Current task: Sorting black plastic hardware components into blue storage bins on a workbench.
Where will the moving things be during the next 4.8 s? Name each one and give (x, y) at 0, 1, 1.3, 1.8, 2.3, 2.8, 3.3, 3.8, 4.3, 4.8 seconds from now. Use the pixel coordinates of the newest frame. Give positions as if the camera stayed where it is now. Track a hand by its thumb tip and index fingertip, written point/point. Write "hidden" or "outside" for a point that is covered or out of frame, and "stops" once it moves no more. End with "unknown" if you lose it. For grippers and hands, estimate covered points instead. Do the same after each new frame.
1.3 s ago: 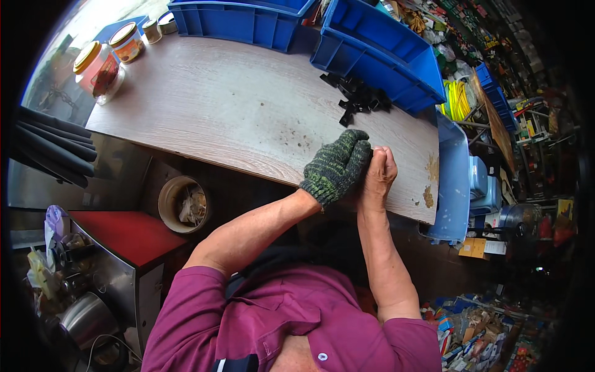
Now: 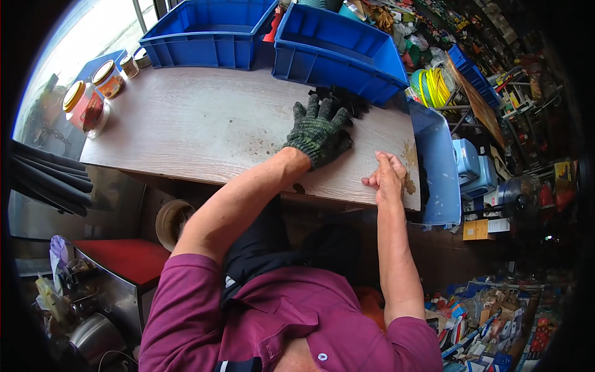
left hand: (347, 143)/(344, 109) (340, 110)/(342, 95) (348, 115)/(351, 104) (317, 77)/(315, 53) (301, 49)/(299, 40) (258, 44)/(247, 30) (262, 40)/(257, 39) (278, 61)/(269, 37) (240, 159)/(233, 145) (158, 210)/(191, 188)
right hand: (378, 151)/(377, 155) (382, 156)/(379, 159) (383, 158)/(379, 160) (385, 157)/(381, 158) (384, 156)/(381, 158) (386, 157)/(381, 160) (389, 157)/(385, 159) (387, 155)/(383, 158) (388, 156)/(383, 158) (392, 153)/(388, 155)

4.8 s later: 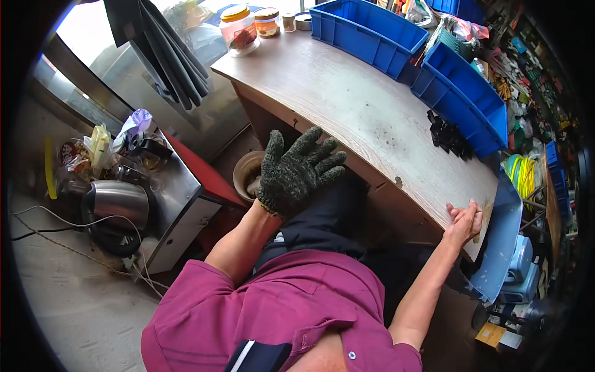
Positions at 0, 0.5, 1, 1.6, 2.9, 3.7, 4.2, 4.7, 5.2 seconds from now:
left hand: (280, 132)/(321, 131) (318, 196)/(319, 186) (307, 207)/(306, 197) (314, 156)/(320, 142) (367, 118)/(380, 112) (332, 107)/(332, 100) (334, 108)/(334, 101) (334, 110)/(336, 101) (324, 107)/(327, 97)
right hand: (473, 201)/(469, 202) (478, 205)/(474, 211) (484, 208)/(479, 209) (486, 227)/(482, 229) (477, 226)/(473, 226) (475, 214)/(470, 215) (472, 211)/(468, 213) (472, 212)/(466, 214) (469, 215)/(462, 216)

